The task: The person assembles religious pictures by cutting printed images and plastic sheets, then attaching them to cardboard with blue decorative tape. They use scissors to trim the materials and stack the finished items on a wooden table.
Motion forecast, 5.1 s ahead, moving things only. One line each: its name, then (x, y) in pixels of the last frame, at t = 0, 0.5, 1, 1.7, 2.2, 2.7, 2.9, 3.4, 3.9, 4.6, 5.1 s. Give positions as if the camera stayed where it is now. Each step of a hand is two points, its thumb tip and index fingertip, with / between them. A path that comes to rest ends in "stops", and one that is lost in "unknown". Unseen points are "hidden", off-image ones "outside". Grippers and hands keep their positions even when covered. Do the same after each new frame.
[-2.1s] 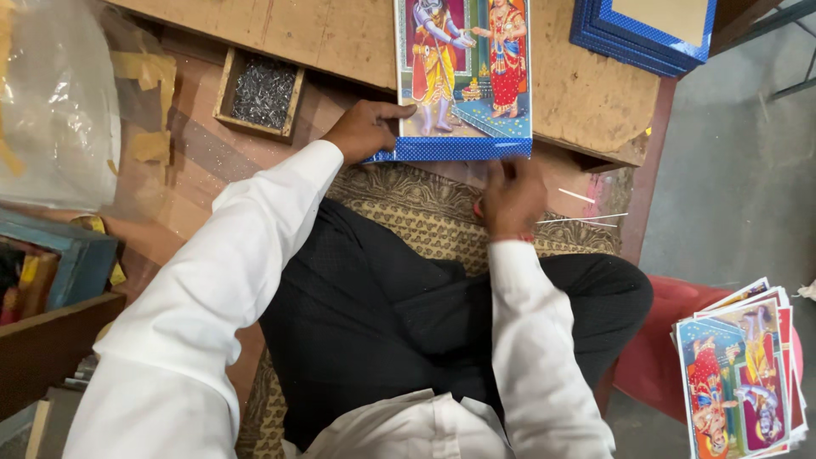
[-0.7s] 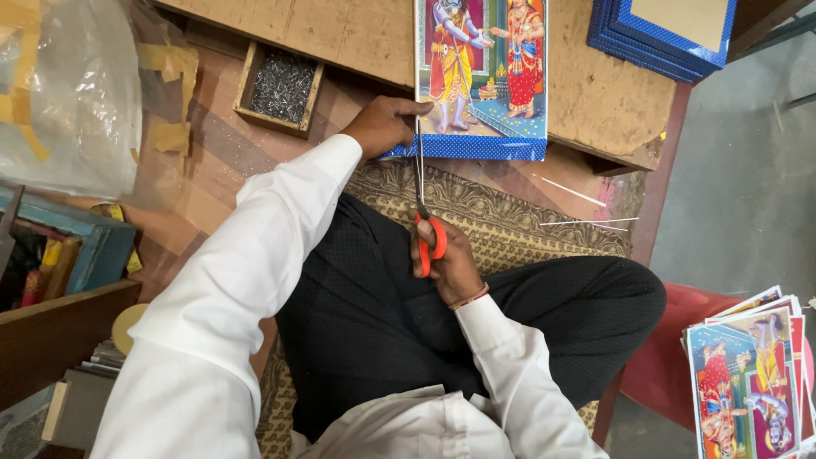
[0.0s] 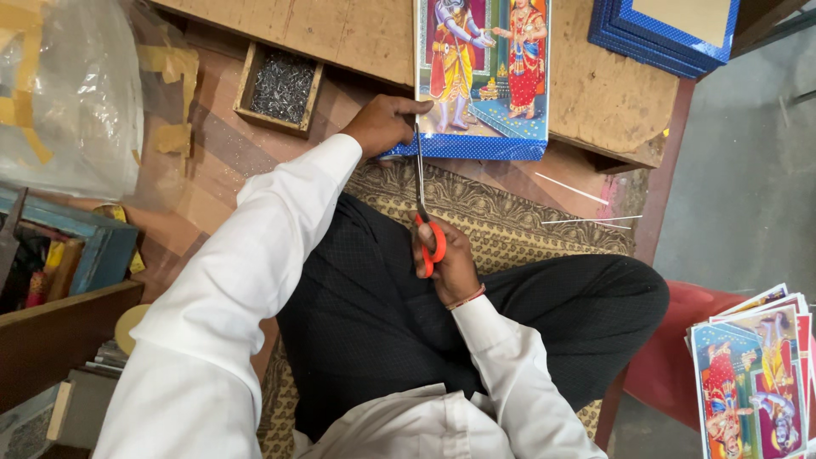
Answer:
orange-handled scissors: (422, 213) (422, 211) (429, 211) (427, 213) (425, 208) (427, 212) (448, 251) (459, 228) stops
blue tape roll: (393, 152) (391, 151) (392, 153) (390, 154) (390, 155) (389, 154) (391, 154) (365, 95) (335, 24) stops
left hand: (411, 138)/(430, 105) (414, 135)/(435, 101) (420, 133)/(441, 97) (410, 140)/(430, 107) (412, 139)/(432, 106) (411, 139)/(431, 106) (411, 142)/(431, 106) (349, 24)/outside (411, 109)/(409, 101) (398, 104)/(397, 86) (406, 127)/(414, 103)
right hand: (423, 224)/(407, 217) (424, 222)/(407, 217) (437, 218)/(413, 217) (434, 222)/(412, 219) (427, 221)/(411, 216) (428, 229)/(411, 220) (444, 275)/(451, 243) (504, 189)/(521, 163) (546, 128)/(549, 116) (523, 138)/(529, 117) (508, 149)/(526, 119)

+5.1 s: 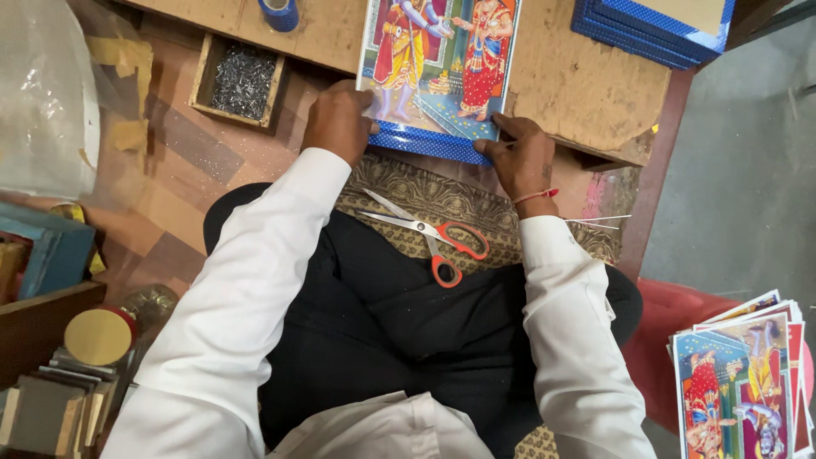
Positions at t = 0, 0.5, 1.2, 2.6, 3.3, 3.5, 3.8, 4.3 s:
left hand: (367, 123)/(374, 97) (371, 127)/(370, 107) (374, 126)/(368, 112) (360, 108)/(353, 104) (362, 109)/(351, 100) (384, 108)/(380, 84) (405, 115)/(403, 103) (413, 123)/(400, 111)
right hand: (478, 146)/(497, 113) (473, 152)/(495, 116) (470, 150)/(493, 116) (502, 148)/(496, 143) (488, 140)/(495, 139) (488, 140)/(494, 139) (487, 144)/(506, 135) (485, 147)/(500, 133)

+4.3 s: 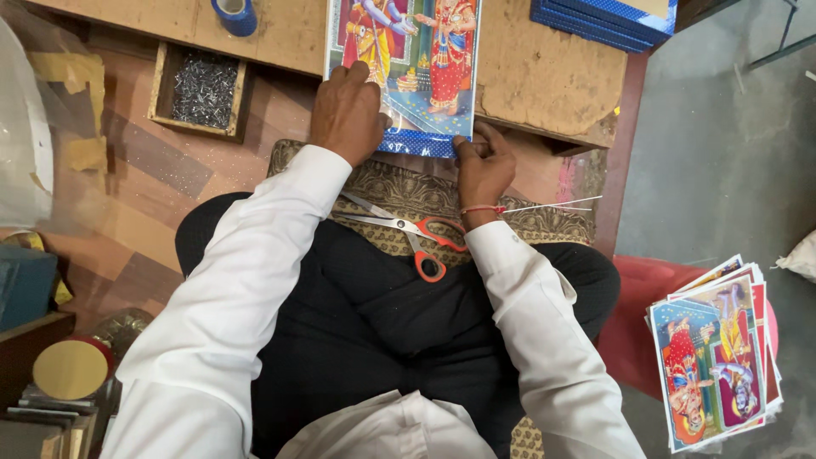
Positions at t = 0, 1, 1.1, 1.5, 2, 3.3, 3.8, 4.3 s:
left hand: (385, 120)/(372, 109) (389, 125)/(390, 122) (393, 121)/(391, 118) (394, 123)/(387, 109) (393, 123)/(386, 108) (334, 127)/(332, 114) (343, 129)/(339, 111) (351, 129)/(341, 112)
right hand: (459, 140)/(472, 125) (497, 126)/(481, 135) (492, 140)/(483, 142) (409, 169)/(410, 139) (402, 178)/(400, 138) (449, 143)/(463, 120) (450, 140)/(465, 116) (443, 142)/(465, 118)

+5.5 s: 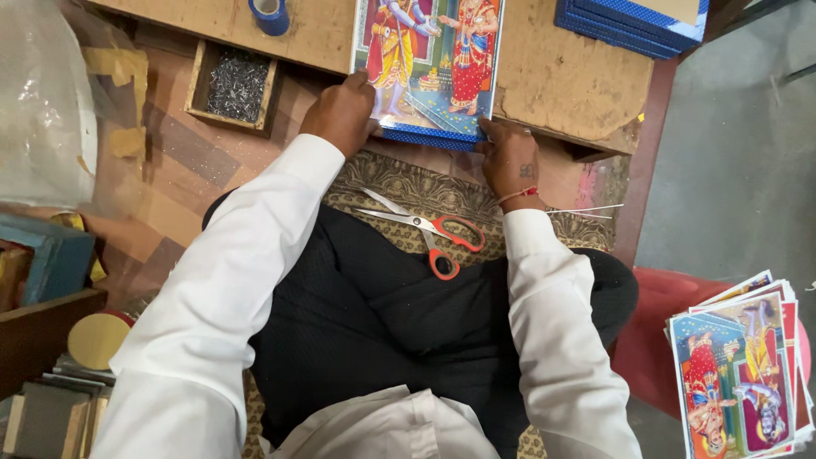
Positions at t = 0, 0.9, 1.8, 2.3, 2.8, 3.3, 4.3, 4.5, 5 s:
religious picture on cardboard backing: (426, 60) (463, 3) (497, 103) (487, 144) (455, 160) (464, 175) (457, 181) (460, 173) (459, 163)
left hand: (374, 127)/(365, 102) (428, 109)/(424, 96) (360, 156)/(362, 144) (438, 70)/(425, 50) (398, 100)/(395, 115) (389, 99)/(389, 126) (429, 151)/(432, 139) (401, 135)/(400, 118) (388, 107)/(390, 100)
right hand: (483, 146)/(482, 121) (472, 171)/(443, 151) (605, 191)/(610, 154) (557, 147)/(579, 119) (542, 132)/(541, 127) (580, 171)/(593, 147) (503, 172)/(511, 153) (560, 176)/(566, 162) (578, 160)/(569, 154)

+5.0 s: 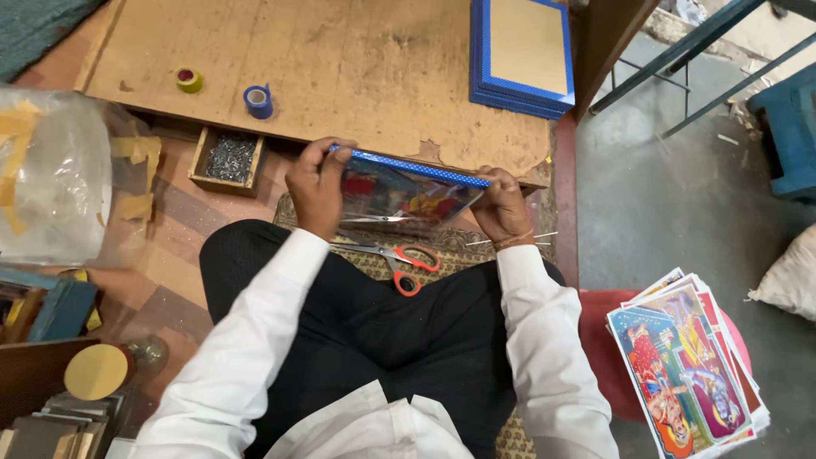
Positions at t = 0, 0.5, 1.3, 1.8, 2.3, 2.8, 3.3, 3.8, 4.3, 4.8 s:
religious picture on cardboard backing: (404, 190) (405, 154) (400, 165) (425, 146) (468, 113) (453, 116) (392, 155) (379, 148) (380, 130) (373, 125)
left hand: (345, 150)/(346, 145) (329, 44)/(329, 51) (345, 205)/(351, 188) (354, 191)/(366, 174) (425, 203)/(431, 192) (418, 194)/(425, 190) (412, 212)/(416, 188) (378, 258)/(385, 252) (374, 198)/(384, 186) (369, 203)/(375, 183)
right hand: (494, 182)/(487, 179) (461, 188)/(459, 173) (459, 214)/(450, 197) (478, 238)/(470, 220) (486, 225)/(483, 208) (477, 230)/(497, 203) (436, 193)/(423, 185) (443, 209)/(437, 195) (430, 217)/(427, 201) (428, 222)/(418, 211)

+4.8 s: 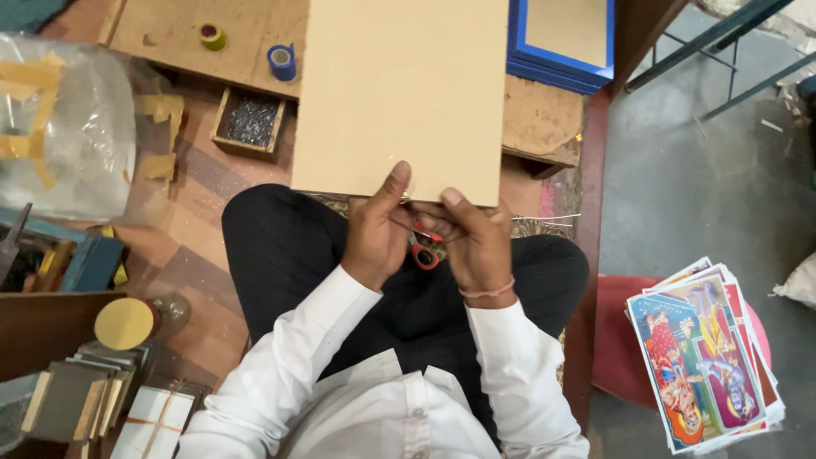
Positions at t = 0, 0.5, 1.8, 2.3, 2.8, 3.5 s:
religious picture on cardboard backing: (403, 87) (358, 59) (345, 53) (363, 64) (370, 69) (394, 98)
orange-handled scissors: (422, 240) (407, 226) (436, 247) (444, 237) (445, 234) (469, 230)
left hand: (395, 169)/(401, 149) (331, 147)/(349, 131) (335, 165)/(349, 139) (350, 181)/(359, 154) (355, 187)/(363, 160) (363, 217)/(368, 189)
right hand: (454, 192)/(444, 181) (417, 243)/(422, 233) (413, 297)/(414, 242) (416, 281)/(417, 236) (404, 277)/(416, 239) (431, 252)/(435, 223)

